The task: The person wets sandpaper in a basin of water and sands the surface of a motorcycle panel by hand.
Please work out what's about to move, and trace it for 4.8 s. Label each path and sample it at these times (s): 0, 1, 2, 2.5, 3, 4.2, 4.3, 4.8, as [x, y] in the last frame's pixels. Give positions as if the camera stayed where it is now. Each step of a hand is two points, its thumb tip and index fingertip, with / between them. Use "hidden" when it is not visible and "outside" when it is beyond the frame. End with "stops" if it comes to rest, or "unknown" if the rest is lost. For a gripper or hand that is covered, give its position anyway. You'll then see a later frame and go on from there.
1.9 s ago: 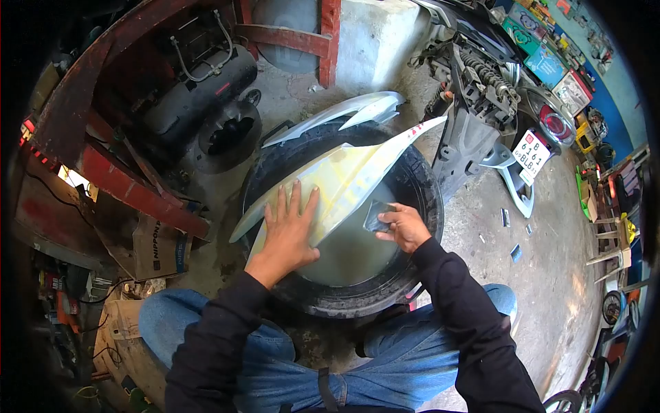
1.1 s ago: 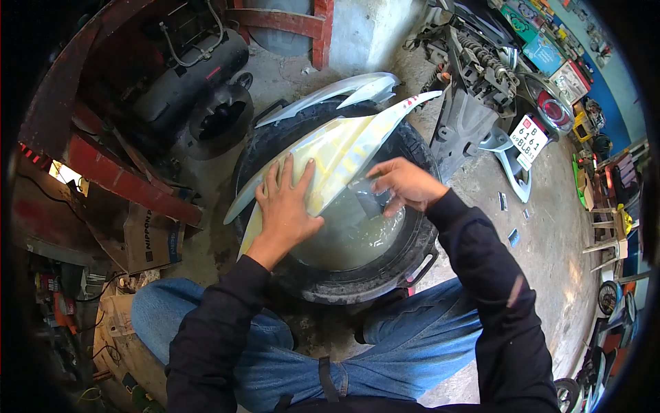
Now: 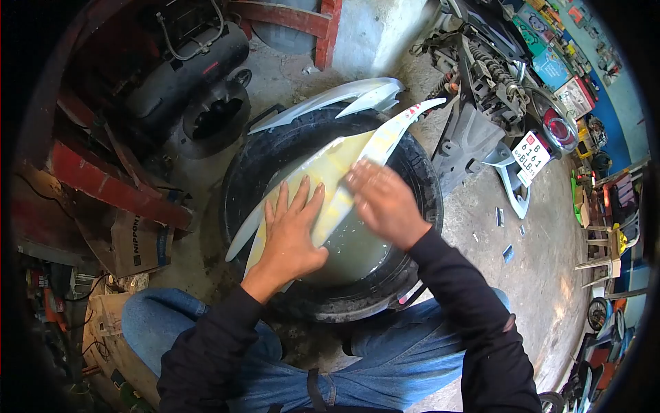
small folded piece of sandpaper: [356, 177] [342, 200] [372, 145] [354, 192] [370, 162] [349, 185] [369, 152] [370, 159]
right hand: [358, 200]/[348, 176] [344, 233]/[330, 211] [391, 143]/[374, 126] [349, 224]/[329, 204] [364, 183]/[358, 167] [356, 185]/[348, 177] [364, 169]/[359, 161] [365, 186]/[359, 172]

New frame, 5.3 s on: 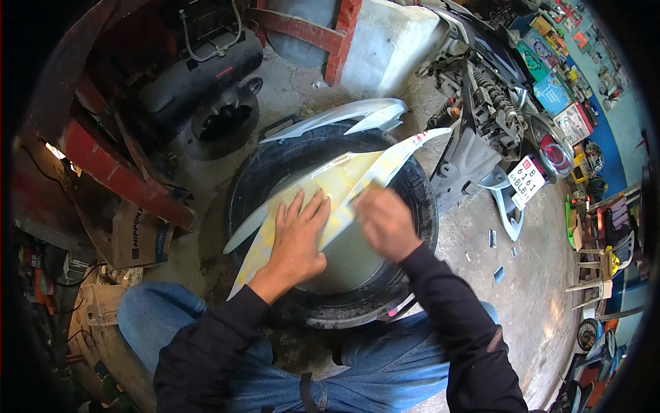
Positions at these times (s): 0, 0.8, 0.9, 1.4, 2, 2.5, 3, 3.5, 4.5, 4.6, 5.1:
small folded piece of sandpaper: [366, 195] [369, 194] [386, 174] [384, 172] [377, 170] [373, 171] [358, 191] [347, 204] [376, 174] [348, 203] [355, 197]
right hand: [366, 213]/[360, 200] [369, 207]/[361, 199] [377, 196]/[370, 186] [378, 190]/[373, 176] [370, 192]/[364, 174] [367, 194]/[360, 176] [357, 208]/[351, 191] [350, 223]/[341, 207] [371, 188]/[366, 174] [349, 228]/[337, 214] [356, 213]/[348, 195]

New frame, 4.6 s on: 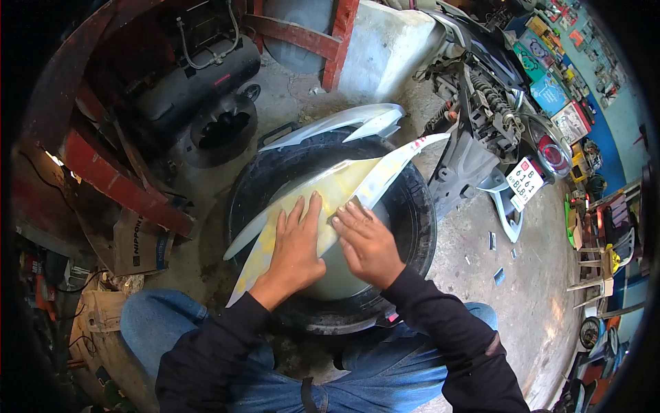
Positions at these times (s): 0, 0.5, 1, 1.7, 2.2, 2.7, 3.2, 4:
small folded piece of sandpaper: [345, 211] [353, 204] [370, 176] [349, 208] [358, 198] [371, 179] [376, 179] [342, 207]
right hand: [347, 235]/[335, 221] [354, 220]/[346, 203] [366, 197]/[360, 181] [355, 230]/[345, 212] [359, 218]/[351, 201] [366, 202]/[361, 183] [373, 195]/[367, 178] [350, 221]/[339, 205]

